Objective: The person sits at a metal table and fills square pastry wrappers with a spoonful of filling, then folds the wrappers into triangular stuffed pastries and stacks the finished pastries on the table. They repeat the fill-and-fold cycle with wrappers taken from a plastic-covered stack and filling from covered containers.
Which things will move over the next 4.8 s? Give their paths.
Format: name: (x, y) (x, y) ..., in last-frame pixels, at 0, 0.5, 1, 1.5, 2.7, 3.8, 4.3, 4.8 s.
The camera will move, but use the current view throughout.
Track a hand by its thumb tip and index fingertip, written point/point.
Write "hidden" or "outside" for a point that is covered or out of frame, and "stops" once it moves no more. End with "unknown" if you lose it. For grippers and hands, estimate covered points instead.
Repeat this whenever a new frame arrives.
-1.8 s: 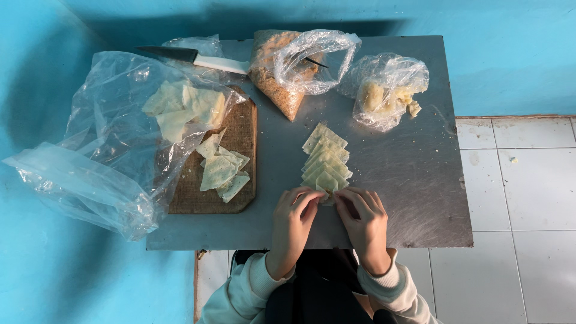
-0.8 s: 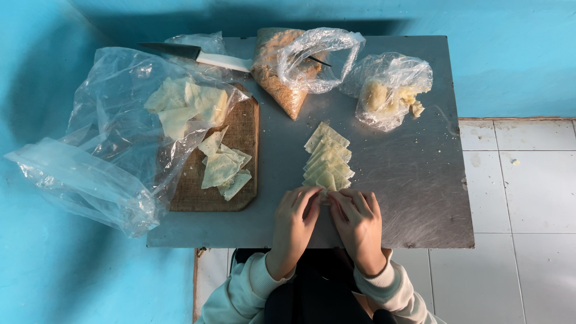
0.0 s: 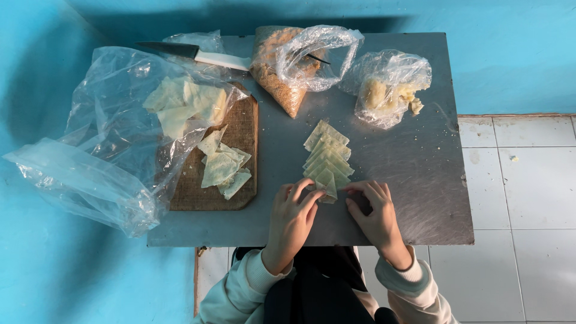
left hand: (314, 204)/(321, 190) (315, 204)/(322, 192) (324, 205)/(321, 194) (323, 195)/(321, 191) (320, 196)/(323, 190) (312, 194)/(320, 185) (320, 192)/(321, 186) (318, 192)/(323, 181)
right hand: (349, 202)/(345, 188) (339, 208)/(333, 198) (347, 203)/(335, 186) (334, 201)/(333, 190) (340, 198)/(332, 188) (332, 195)/(332, 183) (335, 192)/(329, 179) (342, 192)/(332, 180)

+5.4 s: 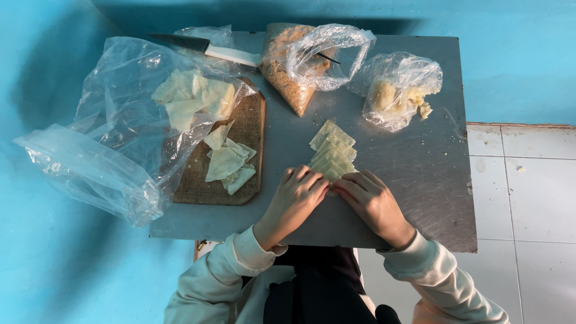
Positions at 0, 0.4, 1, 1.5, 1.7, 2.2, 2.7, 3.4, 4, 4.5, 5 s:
left hand: (327, 190)/(326, 183) (327, 187)/(326, 179) (326, 183)/(326, 176) (326, 183)/(328, 175) (326, 180)/(325, 176) (327, 182)/(327, 173) (327, 180)/(328, 171) (326, 177)/(326, 168) (326, 174)/(326, 165) (326, 171)/(325, 163) (327, 174)/(327, 144)
right hand: (338, 193)/(338, 182) (336, 191)/(338, 180) (341, 185)/(338, 176) (342, 182)/(338, 174) (342, 183)/(339, 171) (339, 186)/(337, 172) (340, 182)/(336, 170) (341, 182)/(335, 167) (341, 179)/(335, 167) (343, 177)/(334, 163) (341, 171)/(337, 153)

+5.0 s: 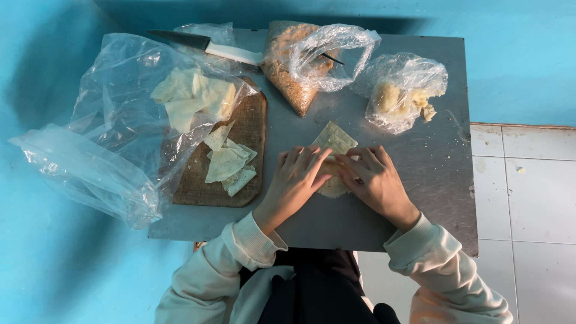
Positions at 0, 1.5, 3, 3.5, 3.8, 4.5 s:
left hand: (328, 176)/(329, 146) (325, 166)/(325, 160) (321, 184)/(313, 175) stops
right hand: (342, 174)/(339, 156) (383, 220)/(365, 214) (374, 203)/(376, 198) (353, 187)/(349, 176) (354, 190)/(351, 178) (418, 128)/(412, 101)

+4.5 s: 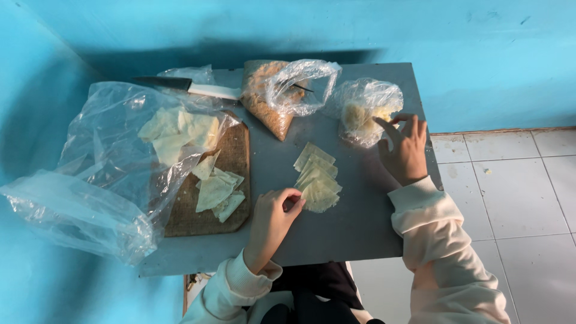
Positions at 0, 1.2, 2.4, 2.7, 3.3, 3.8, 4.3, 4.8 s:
left hand: (305, 201)/(299, 196) (304, 201)/(299, 197) (305, 200)/(300, 196) (304, 201)/(299, 198) (303, 201)/(310, 189) stops
right hand: (386, 141)/(377, 117) (388, 143)/(376, 129) (351, 178)/(332, 173) (338, 188)/(317, 181) (338, 190)/(318, 187) (342, 182)/(324, 177) (337, 182)/(313, 184) (344, 177)/(318, 175)

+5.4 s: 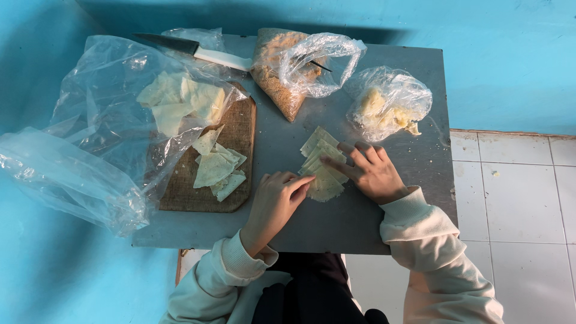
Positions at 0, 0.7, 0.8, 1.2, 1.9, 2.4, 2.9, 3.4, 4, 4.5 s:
small black spoon: (321, 66) (321, 66) (321, 66) (321, 66) (321, 66) (327, 54) (326, 65) (329, 64) (342, 181) (335, 185)
left hand: (306, 188)/(313, 176) (306, 188)/(314, 176) (306, 188)/(313, 177) (306, 187)/(313, 176) (306, 193)/(302, 176) (304, 195)/(301, 185) (304, 198)/(302, 187) (305, 196)/(301, 186) (308, 188)/(303, 185) (312, 187)/(309, 183)
right hand: (350, 166)/(323, 157) (357, 159)/(330, 151) (356, 160)/(331, 151) (361, 156)/(335, 149) (336, 85)/(339, 67) (312, 55)/(314, 53) (320, 64)/(317, 61) (343, 68)/(338, 63) (372, 186)/(363, 183) (360, 196)/(354, 191)

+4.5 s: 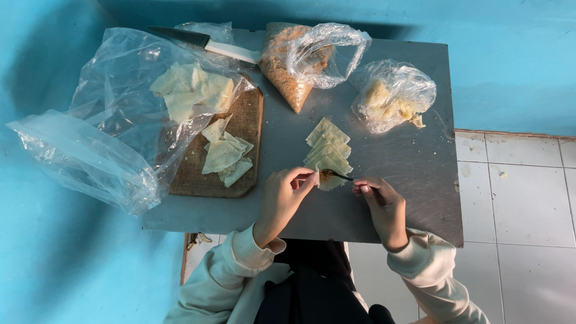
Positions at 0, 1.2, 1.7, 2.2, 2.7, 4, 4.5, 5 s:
small black spoon: (339, 176) (337, 184) (331, 190) (338, 188) (349, 69) (354, 79) (345, 174) (335, 181)
right hand: (364, 187)/(358, 182) (353, 210)/(342, 200) (348, 217)/(335, 208) (350, 212)/(343, 206) (364, 83)/(363, 73) (383, 91)/(376, 86) (370, 185)/(364, 179) (358, 201)/(352, 192)

